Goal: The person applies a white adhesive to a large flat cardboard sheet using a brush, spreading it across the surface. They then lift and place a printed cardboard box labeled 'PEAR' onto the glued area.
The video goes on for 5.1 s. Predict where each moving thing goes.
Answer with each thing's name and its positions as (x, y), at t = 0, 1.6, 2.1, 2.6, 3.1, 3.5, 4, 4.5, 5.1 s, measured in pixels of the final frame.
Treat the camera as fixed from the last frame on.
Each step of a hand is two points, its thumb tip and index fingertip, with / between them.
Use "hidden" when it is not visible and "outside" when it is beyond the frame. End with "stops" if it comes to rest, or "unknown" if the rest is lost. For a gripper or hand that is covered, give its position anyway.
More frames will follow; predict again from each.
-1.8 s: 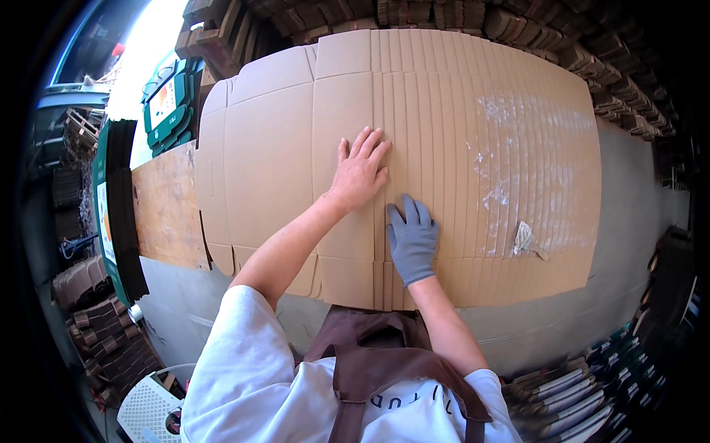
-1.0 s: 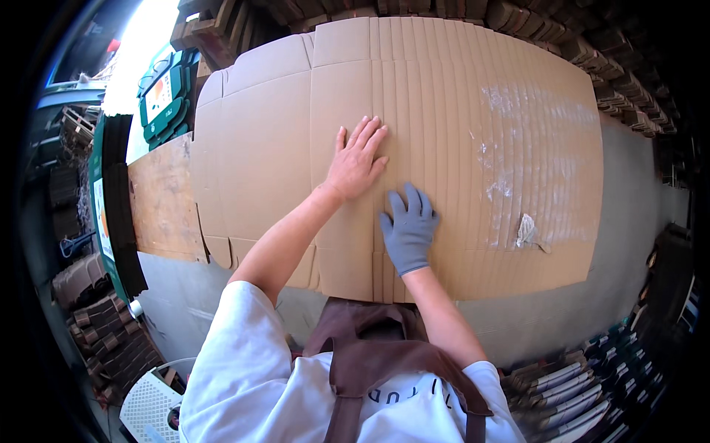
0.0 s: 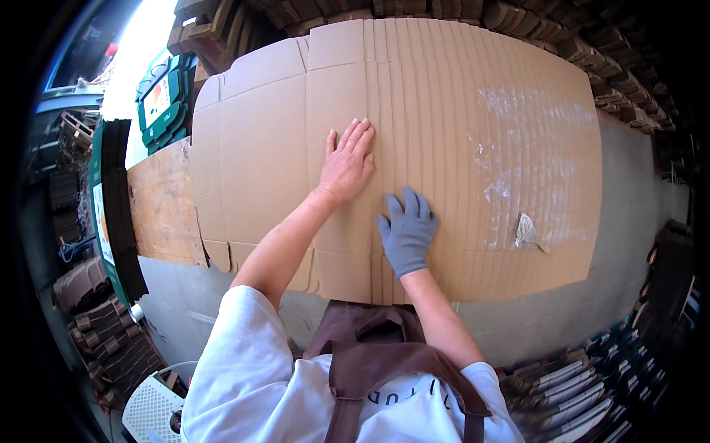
glue brush with wooden handle: (528, 233) (526, 230) (530, 229) (540, 225) (558, 305) (462, 268) (443, 221) (447, 223) (438, 227)
left hand: (368, 157)/(369, 129) (363, 150)/(365, 129) (360, 145)/(362, 126) (355, 145)/(358, 126) (336, 125)/(337, 106) (307, 102)/(306, 82) (322, 96)/(321, 76) (323, 89)/(320, 69) (323, 87)/(320, 67)
right hand: (383, 219)/(391, 198) (535, 248)/(540, 240) (546, 246)/(553, 237) (548, 232)/(544, 228) (555, 326)/(556, 316) (447, 273)/(453, 267) (431, 223)/(432, 221) (443, 222)/(444, 219) (441, 229)/(438, 226)

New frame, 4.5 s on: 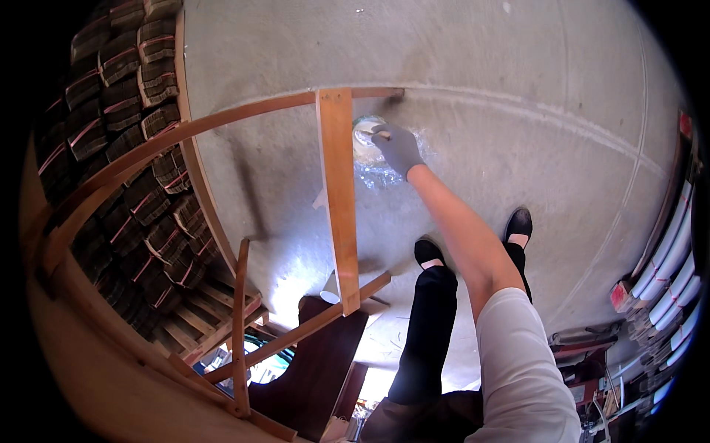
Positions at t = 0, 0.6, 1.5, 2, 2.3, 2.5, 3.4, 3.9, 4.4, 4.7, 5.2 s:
glue brush with wooden handle: (375, 133) (383, 153) (385, 161) (418, 145) (489, 200) hidden (119, 362) (130, 349) (104, 344) (105, 338) (110, 377)
left hand: (148, 381)/(144, 370) (148, 380)/(144, 370) (152, 379)/(147, 370) (160, 375)/(154, 366) (178, 377)/(172, 369) (174, 361)/(164, 352) (175, 370)/(164, 362) stops
right hand: (376, 139)/(375, 132) (393, 142)/(390, 145) (396, 183)/(385, 171) (450, 151)/(438, 148) (547, 208)/(522, 196) unknown

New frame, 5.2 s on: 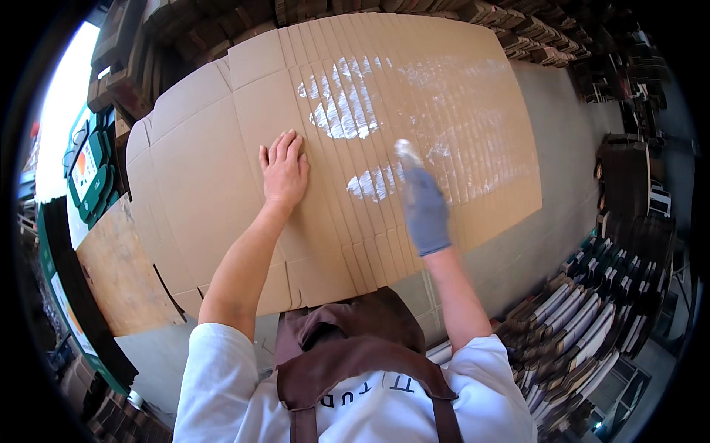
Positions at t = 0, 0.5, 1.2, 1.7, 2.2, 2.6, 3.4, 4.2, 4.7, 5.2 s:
glue brush with wooden handle: (408, 156) (436, 158) (466, 203) (430, 203) (432, 151) (400, 132) (368, 143) (417, 61) stops
right hand: (406, 191)/(402, 175) (422, 188)/(419, 176) (468, 218)/(466, 212) (447, 204)/(446, 202) (413, 187)/(413, 180) (405, 156)/(402, 148) (391, 144)/(388, 137) (411, 77)/(408, 69) (409, 68)/(409, 59) (411, 72)/(411, 66)

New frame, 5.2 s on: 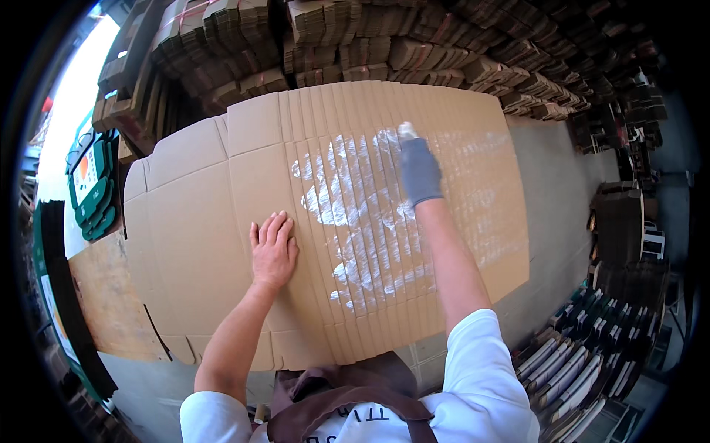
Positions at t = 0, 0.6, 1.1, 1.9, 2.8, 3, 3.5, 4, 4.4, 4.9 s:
glue brush with wooden handle: (407, 133) (331, 154) (330, 150) (288, 156) (325, 164) (356, 187) (350, 193) (301, 194) (301, 177) (301, 164)
right hand: (400, 150)/(400, 143) (356, 138)/(355, 142) (330, 139)/(330, 144) (298, 139)/(301, 143) (330, 159)/(335, 161) (366, 181)/(367, 183) (345, 193)/(352, 193) (309, 180)/(314, 183) (305, 171)/(308, 175) (299, 155)/(304, 157)

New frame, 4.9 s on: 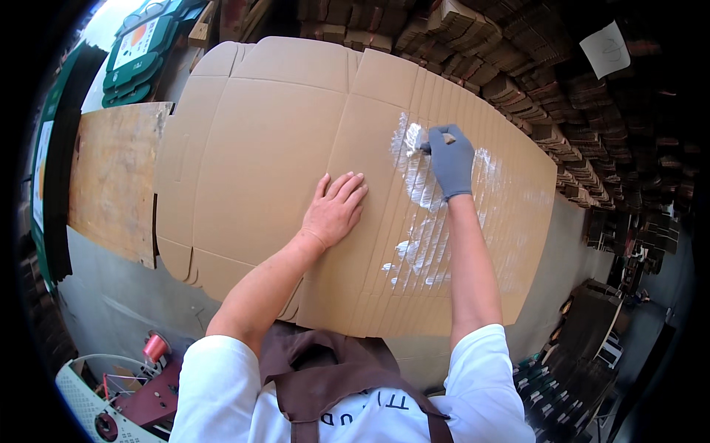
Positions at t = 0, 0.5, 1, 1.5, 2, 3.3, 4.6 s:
glue brush with wooden handle: (423, 138) (423, 128) (411, 171) (400, 194) (398, 219) (419, 253) (378, 261)
right hand: (428, 130)/(427, 134) (433, 116)/(430, 122) (417, 169)/(416, 172) (411, 195)/(411, 197) (403, 221)/(404, 224) (436, 259)/(434, 255) (387, 270)/(390, 265)

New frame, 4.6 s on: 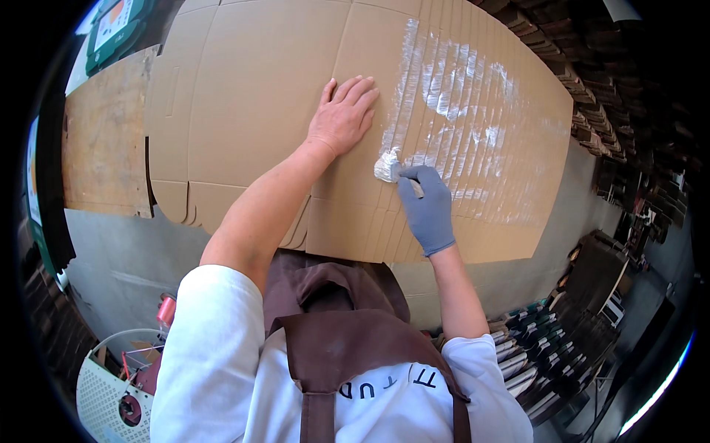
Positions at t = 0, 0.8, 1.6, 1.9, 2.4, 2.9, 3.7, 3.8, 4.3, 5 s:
glue brush with wooden handle: (395, 171) (385, 199) (395, 160) (409, 145) (419, 101) (409, 97) (465, 104) (450, 103) (426, 133) (507, 164)
right hand: (405, 181)/(408, 176) (391, 214)/(392, 208) (406, 171)/(409, 166) (421, 148)/(424, 146) (428, 101)/(429, 101) (422, 124)/(418, 99) (461, 128)/(460, 114) (446, 128)/(443, 117) (441, 153)/(437, 144) (495, 181)/(495, 163)

